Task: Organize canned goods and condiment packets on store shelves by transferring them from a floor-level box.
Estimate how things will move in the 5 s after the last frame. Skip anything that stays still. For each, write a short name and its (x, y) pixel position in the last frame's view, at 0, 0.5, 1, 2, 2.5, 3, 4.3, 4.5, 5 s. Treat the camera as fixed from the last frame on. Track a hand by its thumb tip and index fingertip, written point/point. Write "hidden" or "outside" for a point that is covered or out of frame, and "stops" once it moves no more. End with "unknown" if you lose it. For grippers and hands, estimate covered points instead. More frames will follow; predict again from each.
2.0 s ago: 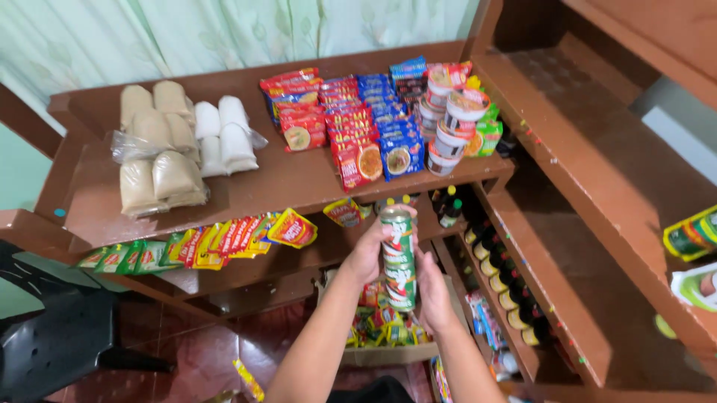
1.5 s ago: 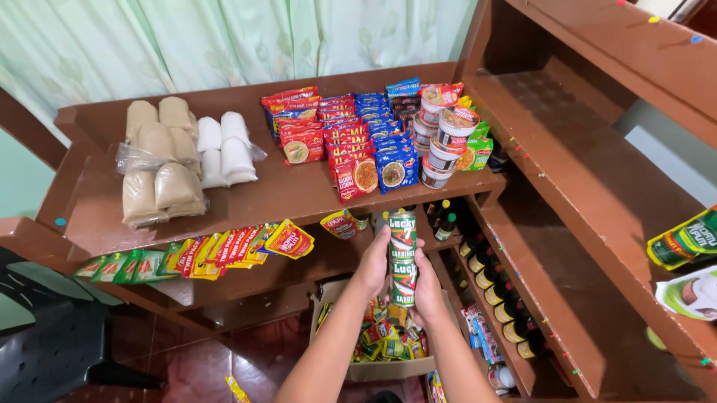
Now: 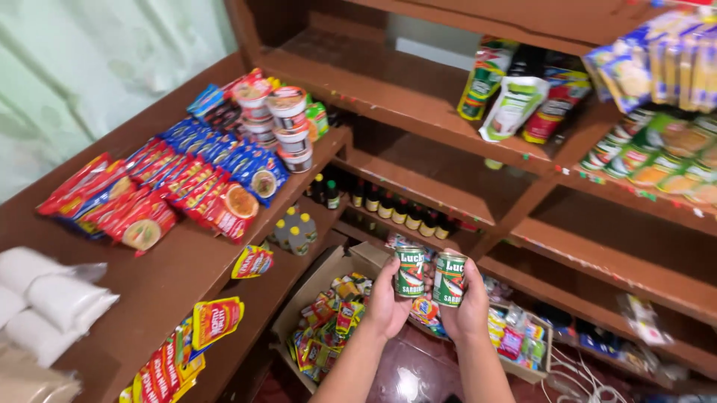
green Lucky 7 sardine can: (410, 272) (593, 328) outside outside outside outside outside outside outside
green Lucky 7 sardine can: (449, 280) (625, 344) outside outside outside outside outside outside hidden
left hand: (395, 259)/(414, 258) (558, 299)/(585, 310) outside outside outside outside outside outside outside
right hand: (470, 262)/(446, 252) (666, 335)/(627, 309) outside outside outside outside outside outside outside

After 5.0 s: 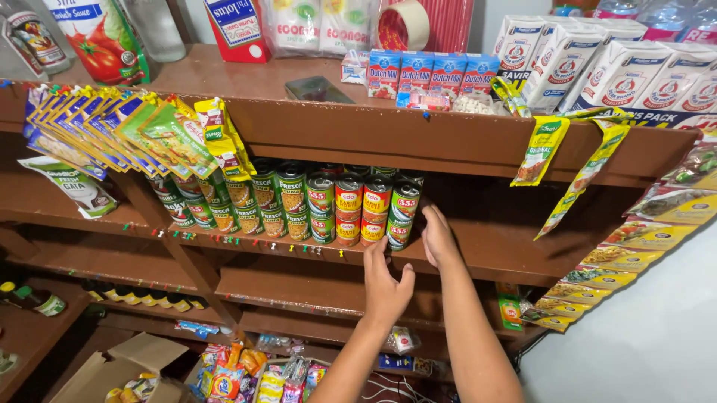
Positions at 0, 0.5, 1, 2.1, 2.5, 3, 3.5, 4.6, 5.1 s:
left hand: (407, 266)/(384, 238) (407, 267)/(385, 239) (405, 272)/(388, 241) (278, 363)/(282, 341) outside outside outside outside outside
right hand: (425, 206)/(418, 196) (395, 229)/(405, 202) (390, 231)/(406, 202) (328, 336)/(315, 324) (179, 395)/(168, 389) outside outside outside (57, 322)/(52, 330)

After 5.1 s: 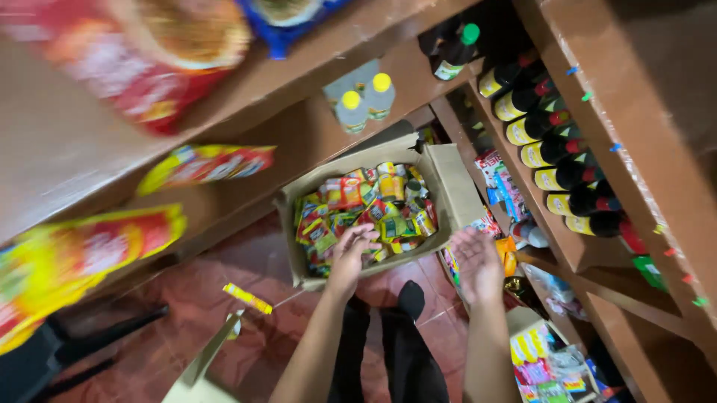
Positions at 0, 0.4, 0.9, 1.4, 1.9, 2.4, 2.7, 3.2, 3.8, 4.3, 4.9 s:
yellow Argentina can: hidden (378, 183) (378, 183) (384, 182) (370, 208) (366, 221) (366, 222) (366, 223) (366, 226) (376, 244) (448, 326)
yellow Argentina can: hidden hidden hidden hidden hidden hidden hidden hidden (406, 231) (401, 218) (546, 248)
yellow can with red picture: hidden (410, 204) (405, 204) (408, 201) (397, 200) (385, 206) (385, 206) (385, 206) (385, 206) hidden hidden
left hand: (365, 236)/(370, 226) (391, 222)/(391, 216) (388, 211)/(384, 210) (387, 192)/(375, 186) (373, 205)/(375, 197) (366, 214)/(370, 211) (365, 216)/(368, 210) (367, 215)/(368, 208) (368, 219)/(368, 213) (357, 224)/(383, 234) (431, 259)/(473, 244)
right hand: (491, 235)/(470, 231) (416, 213)/(419, 207) (403, 209)/(413, 198) (403, 209)/(412, 203) (397, 208)/(406, 195) (407, 215)/(407, 206) (409, 223)/(417, 206) (415, 232)/(424, 222) (406, 224)/(414, 228) (412, 219)/(402, 210) (640, 308)/(521, 192)

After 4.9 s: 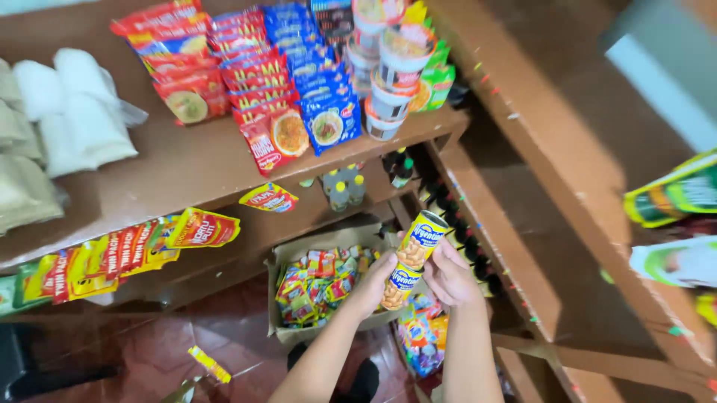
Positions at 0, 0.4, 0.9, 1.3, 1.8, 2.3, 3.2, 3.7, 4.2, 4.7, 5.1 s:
yellow Argentina can: (399, 285) (421, 306) (418, 362) outside hidden hidden hidden hidden hidden hidden hidden
yellow Argentina can: (421, 240) (458, 256) (479, 315) outside hidden hidden hidden hidden hidden hidden hidden
left hand: (393, 254)/(409, 256) (419, 265)/(440, 266) (426, 324)/(459, 318) outside unknown
right hand: (438, 249)/(417, 227) (488, 268)/(451, 232) (456, 323)/(468, 299) outside unknown

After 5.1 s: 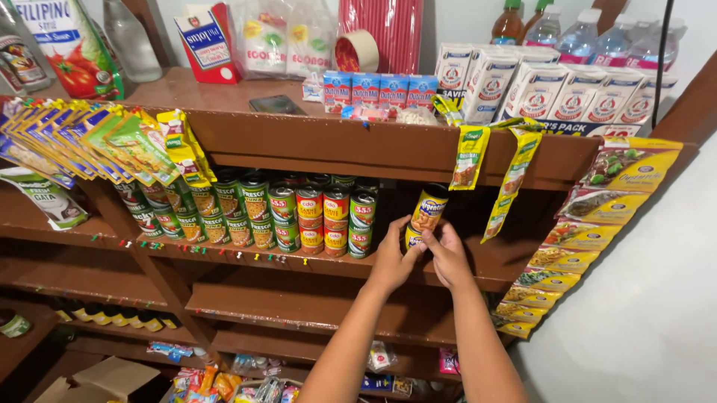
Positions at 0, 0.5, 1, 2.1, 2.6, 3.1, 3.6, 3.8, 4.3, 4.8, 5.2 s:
yellow Argentina can: (429, 208) (419, 206) (414, 207) stops
left hand: (424, 247)/(407, 218) (413, 242)/(404, 213) (409, 238)/(401, 214) (408, 239)/(400, 211) (399, 230)/(398, 211) (397, 230)/(398, 214) (401, 228)/(398, 214) (401, 228)/(400, 217) (399, 226)/(397, 212) (402, 231)/(398, 213) (402, 231)/(397, 214)
right hand: (425, 229)/(425, 216) (418, 227)/(416, 214) (413, 227)/(412, 216) (409, 230)/(417, 216) (420, 224)/(417, 219) (421, 223)/(413, 220) (421, 222)/(412, 217) (423, 221)/(414, 214) (419, 222)/(412, 216) (417, 225)/(415, 218) (415, 228)/(415, 219)

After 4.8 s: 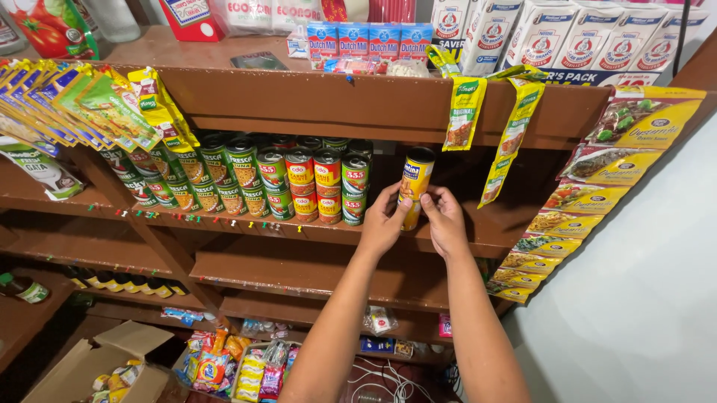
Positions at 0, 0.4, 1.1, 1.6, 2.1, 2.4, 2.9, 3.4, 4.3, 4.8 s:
yellow Argentina can: (410, 213) (408, 213) (407, 213) (407, 211) (404, 214) (402, 211) (399, 207) (399, 204) (387, 215) (384, 210)
yellow Argentina can: (417, 175) (416, 175) (413, 175) (413, 173) (411, 176) (409, 174) (406, 172) (407, 172) (394, 175) (392, 172)
left hand: (409, 201)/(404, 182) (409, 201)/(403, 182) (408, 202)/(401, 182) (409, 200)/(401, 181) (411, 201)/(400, 183) (410, 200)/(393, 186) (408, 199)/(386, 189) (407, 200)/(387, 190) (393, 222)/(376, 213) (391, 221)/(373, 214)
right hand: (425, 195)/(424, 187) (423, 197)/(423, 188) (421, 197)/(422, 188) (421, 196)/(420, 189) (417, 205)/(420, 189) (406, 216)/(414, 188) (394, 199)/(410, 190) (394, 198)/(407, 189) (386, 200)/(394, 185) (384, 198)/(393, 183)

